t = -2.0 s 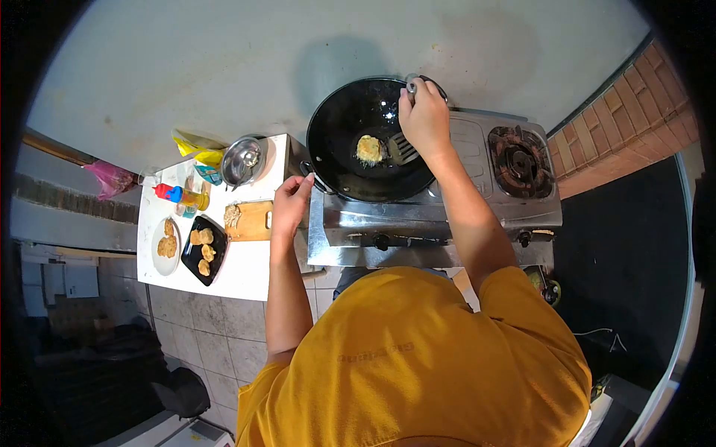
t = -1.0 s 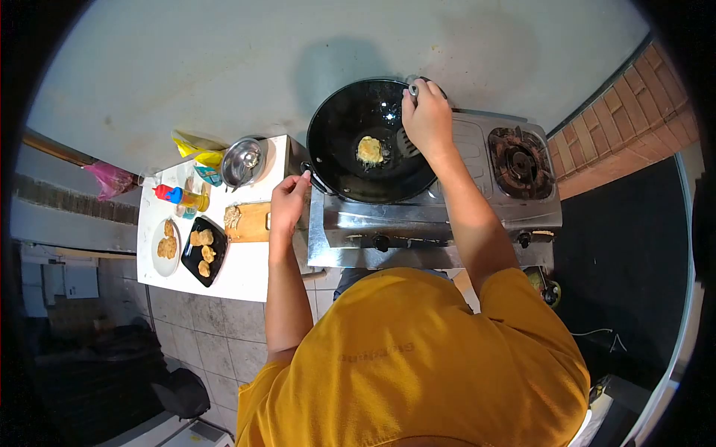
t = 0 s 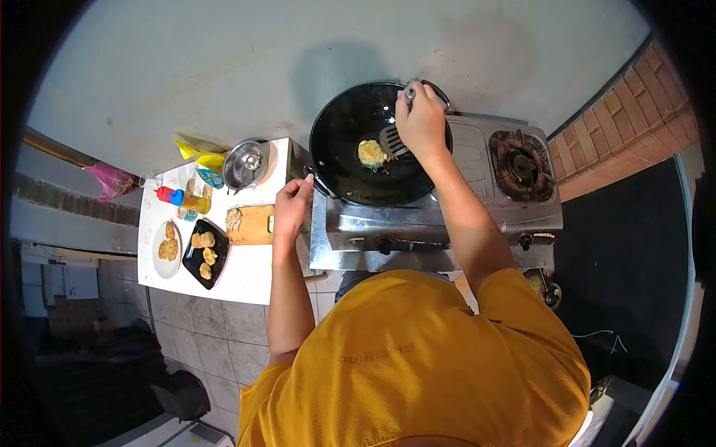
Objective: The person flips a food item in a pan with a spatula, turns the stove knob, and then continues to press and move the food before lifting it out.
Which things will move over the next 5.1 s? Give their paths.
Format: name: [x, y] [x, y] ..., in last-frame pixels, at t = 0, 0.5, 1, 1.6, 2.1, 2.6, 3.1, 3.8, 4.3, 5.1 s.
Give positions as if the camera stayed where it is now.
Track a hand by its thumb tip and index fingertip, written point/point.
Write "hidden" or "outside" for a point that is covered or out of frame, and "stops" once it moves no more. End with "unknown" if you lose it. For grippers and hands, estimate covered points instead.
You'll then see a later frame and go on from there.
slotted metal spatula: [395, 136] [408, 147] [370, 121] [369, 128] [383, 135] [400, 141] [400, 143] [409, 139] [407, 135] [409, 133]
right hand: [401, 95]/[408, 90] [407, 91]/[411, 84] [379, 87]/[385, 86] [379, 91]/[387, 91] [392, 94]/[398, 89] [401, 90]/[409, 82] [404, 91]/[411, 91] [409, 90]/[416, 85] stops

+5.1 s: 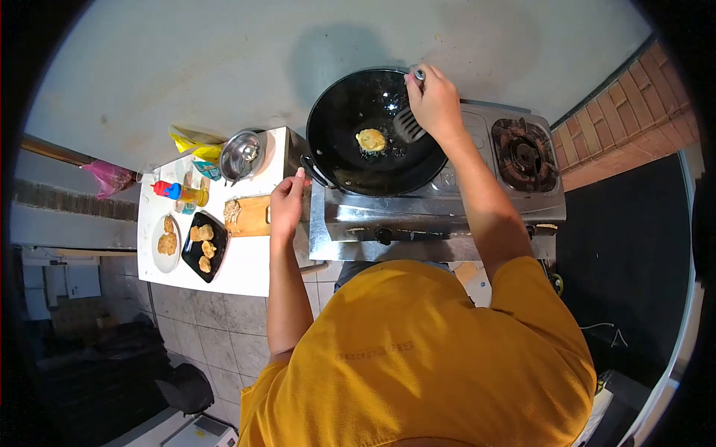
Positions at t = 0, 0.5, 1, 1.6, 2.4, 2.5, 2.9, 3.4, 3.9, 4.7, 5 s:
slotted metal spatula: [409, 121] [407, 122] [406, 118] [409, 128] [403, 107] [408, 119] [401, 110] [401, 111] [391, 101] [382, 118] [376, 117]
golden fried patty: [370, 140] [370, 140] [370, 140] [370, 140] [370, 140] [370, 140] [370, 140] [370, 140] [370, 140] [350, 143] [341, 143]
left hand: [302, 172]/[309, 188] [301, 173]/[308, 189] [301, 172]/[308, 188] [301, 174]/[308, 189] [299, 176]/[307, 190] [299, 177]/[307, 191] [300, 178]/[307, 193] [300, 174]/[306, 189] [297, 173]/[303, 189] [288, 160]/[295, 174] [283, 157]/[291, 172]
right hand: [410, 75]/[418, 73] [409, 74]/[415, 74] [412, 76]/[418, 76] [411, 81]/[418, 77] [410, 69]/[417, 65] [407, 71]/[414, 67] [404, 68]/[413, 70] [403, 72]/[410, 72] [398, 72]/[404, 72] [406, 72]/[413, 79] [407, 66]/[416, 72]

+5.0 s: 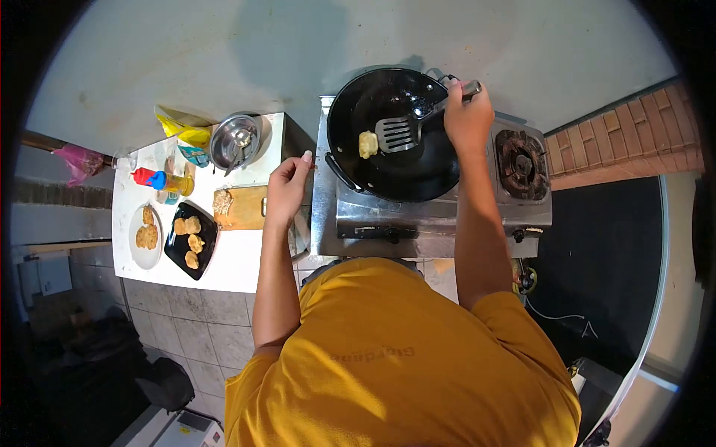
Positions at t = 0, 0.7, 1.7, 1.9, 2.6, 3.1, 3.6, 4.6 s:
slotted metal spatula: [414, 125] [436, 133] [444, 121] [437, 144] [433, 138] [439, 124] [432, 125] [438, 134]
golden fried patty: [368, 144] [400, 138] stops
left hand: [309, 155]/[313, 170] [310, 163]/[313, 179] [318, 165]/[322, 180] [320, 163]/[323, 178] [319, 162]/[322, 178] [319, 162]/[323, 176] [318, 162]/[322, 176] [322, 167]/[324, 179]
right hand: [455, 81]/[460, 88] [463, 91]/[469, 96] [465, 94]/[473, 97] [458, 98]/[465, 100] [448, 94]/[455, 88] [453, 94]/[462, 90] [448, 93]/[457, 94] [451, 97]/[458, 100]

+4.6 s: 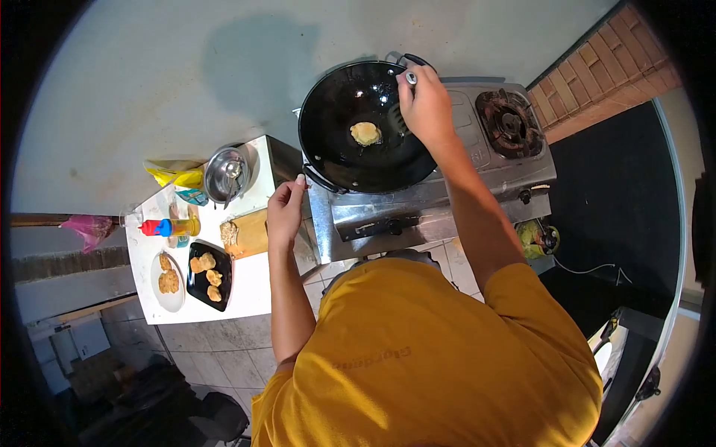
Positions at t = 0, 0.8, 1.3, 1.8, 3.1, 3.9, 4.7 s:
slotted metal spatula: [401, 116] [401, 115] [398, 99] [395, 107] [382, 123] [400, 125] [395, 102]
right hand: [403, 76]/[410, 76] [401, 72]/[409, 69] [406, 69]/[414, 69] [403, 70]/[412, 70] [407, 69]/[413, 76] [406, 74]/[415, 76] [398, 61]/[407, 61]

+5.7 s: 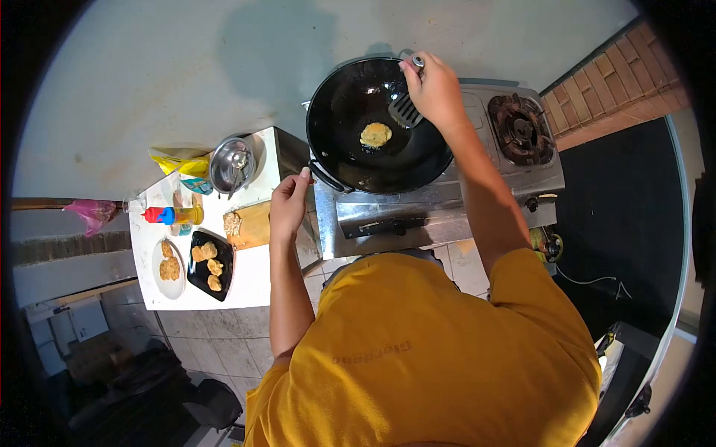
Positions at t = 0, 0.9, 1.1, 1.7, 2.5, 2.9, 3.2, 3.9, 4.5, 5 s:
slotted metal spatula: [407, 106] [400, 90] [399, 104] [398, 91] [408, 116] [401, 112] [400, 113] [402, 108] [403, 103] [398, 103]

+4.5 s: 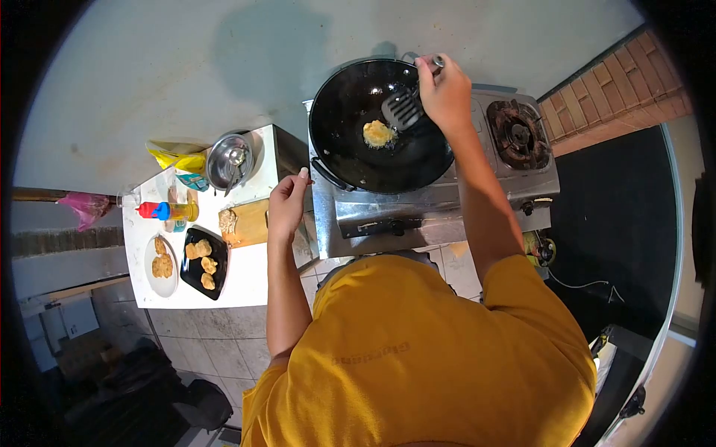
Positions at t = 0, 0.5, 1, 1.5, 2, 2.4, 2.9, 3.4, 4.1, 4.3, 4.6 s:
slotted metal spatula: [408, 104] [403, 104] [406, 102] [410, 113] [406, 113] [405, 110] [400, 115] [412, 113] [394, 106] [400, 117] [411, 117]
golden fried patty: [378, 134] [378, 134] [378, 134] [378, 134] [376, 134] [366, 140] [362, 145] [372, 136] [371, 136] [370, 138] [377, 137]
right hand: [417, 64]/[423, 65] [410, 66]/[416, 67] [418, 65]/[422, 66] [421, 66]/[426, 68] [416, 70]/[421, 71] [432, 63]/[435, 68] [425, 63]/[428, 68] [440, 64]/[443, 71] [395, 67]/[400, 66] [394, 78]/[400, 74] [405, 75]/[412, 72]

